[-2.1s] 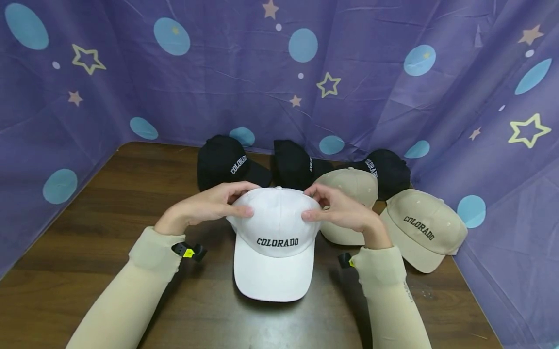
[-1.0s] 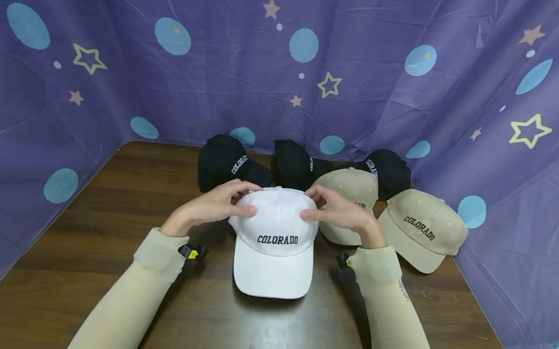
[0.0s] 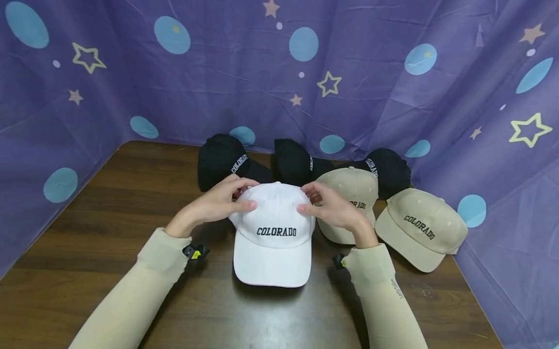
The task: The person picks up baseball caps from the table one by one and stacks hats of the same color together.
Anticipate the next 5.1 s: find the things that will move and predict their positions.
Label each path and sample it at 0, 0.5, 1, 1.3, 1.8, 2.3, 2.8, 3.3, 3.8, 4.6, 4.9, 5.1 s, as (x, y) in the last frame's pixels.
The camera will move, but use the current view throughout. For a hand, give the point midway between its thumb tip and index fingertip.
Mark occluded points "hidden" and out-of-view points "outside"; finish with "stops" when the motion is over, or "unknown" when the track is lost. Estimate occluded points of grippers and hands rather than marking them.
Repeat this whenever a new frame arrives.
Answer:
black baseball cap: (229, 162) (229, 162) (229, 162) (229, 162) (229, 162) (229, 167) (223, 172) (216, 170) (203, 162) (175, 142) (193, 154) (212, 171)
left hand: (251, 196) (250, 194) (228, 170) (201, 157) (193, 164) (195, 166) (200, 169) (196, 161) (184, 149) (142, 129) (152, 137) (165, 149)
right hand: (293, 200) (294, 199) (298, 188) (296, 183) (288, 184) (283, 188) (282, 188) unknown

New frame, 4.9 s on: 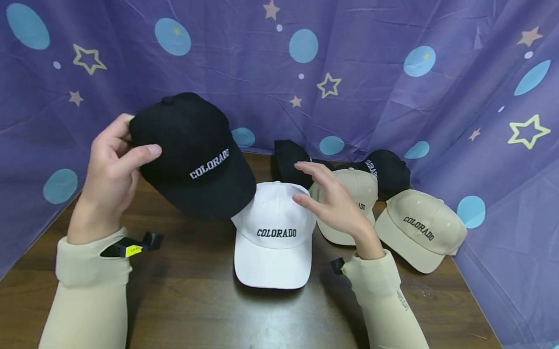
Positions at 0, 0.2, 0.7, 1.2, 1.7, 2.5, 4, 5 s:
black baseball cap: (194, 155) (212, 172) (245, 213) (256, 227) (253, 236) (201, 199) (157, 230) (194, 239)
left hand: (152, 138) (166, 150) (204, 179) (221, 193) (225, 195) (164, 157) (131, 191) (155, 141)
right hand: (288, 181) (290, 180) (290, 176) (284, 183) (283, 199) (227, 165) (182, 197) (250, 151)

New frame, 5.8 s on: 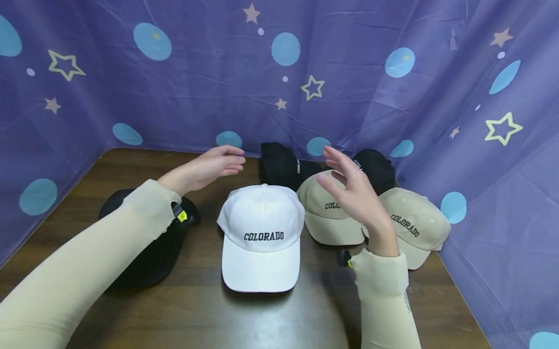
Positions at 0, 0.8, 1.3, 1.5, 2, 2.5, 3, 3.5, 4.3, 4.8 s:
black baseball cap: (284, 166) (284, 166) (287, 165) (287, 161) (281, 136) (280, 127) (283, 179) (276, 221) (270, 238) (210, 235)
left hand: (238, 157) (261, 164) (270, 159) (267, 151) (260, 110) (258, 90) (271, 126) (267, 163) (230, 200) (173, 187)
right hand: (315, 162) (328, 161) (328, 161) (327, 162) (329, 162) (333, 160) (331, 156) (309, 177) (297, 193) (245, 197)

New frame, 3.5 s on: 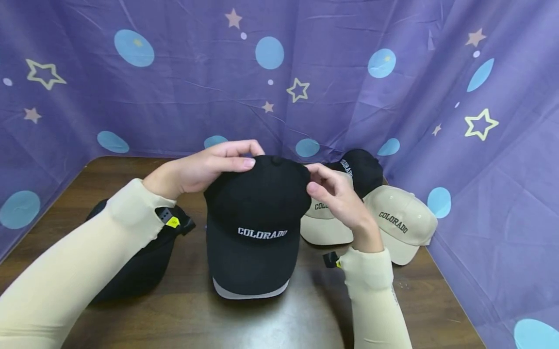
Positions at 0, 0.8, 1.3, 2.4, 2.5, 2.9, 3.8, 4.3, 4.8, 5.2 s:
black baseball cap: (257, 223) (253, 241) (191, 240) (109, 255) (110, 254) (116, 252) (123, 244) (123, 241) (109, 229) (109, 229)
left hand: (252, 166) (216, 204) (158, 193) (83, 203) (85, 204) (96, 204) (103, 199) (102, 199) (100, 192) (123, 169)
right hand: (294, 178) (283, 195) (232, 201) (140, 217) (141, 217) (147, 214) (157, 206) (159, 203) (184, 166) (275, 134)

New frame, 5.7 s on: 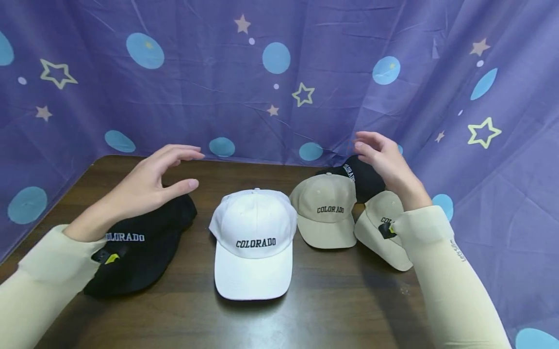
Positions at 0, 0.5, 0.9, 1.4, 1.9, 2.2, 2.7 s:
black baseball cap: (362, 176) (362, 176) (359, 176) (362, 172) (368, 144) (360, 128) hidden
left hand: (194, 171) (235, 184) unknown
right hand: (350, 139) (378, 161) (375, 177) (371, 160) (382, 125) (380, 107) unknown

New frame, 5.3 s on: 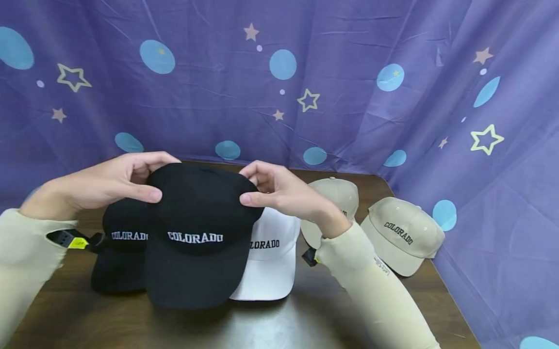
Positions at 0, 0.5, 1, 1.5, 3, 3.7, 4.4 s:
black baseball cap: (199, 233) (148, 235) (129, 243) (131, 242) (142, 236) (144, 235) (147, 234)
left hand: (168, 184) (123, 181) (108, 193) (111, 195) (117, 197) (115, 202) (112, 202)
right hand: (233, 193) (184, 193) (164, 202) (161, 205) (173, 201) (176, 207) (219, 176)

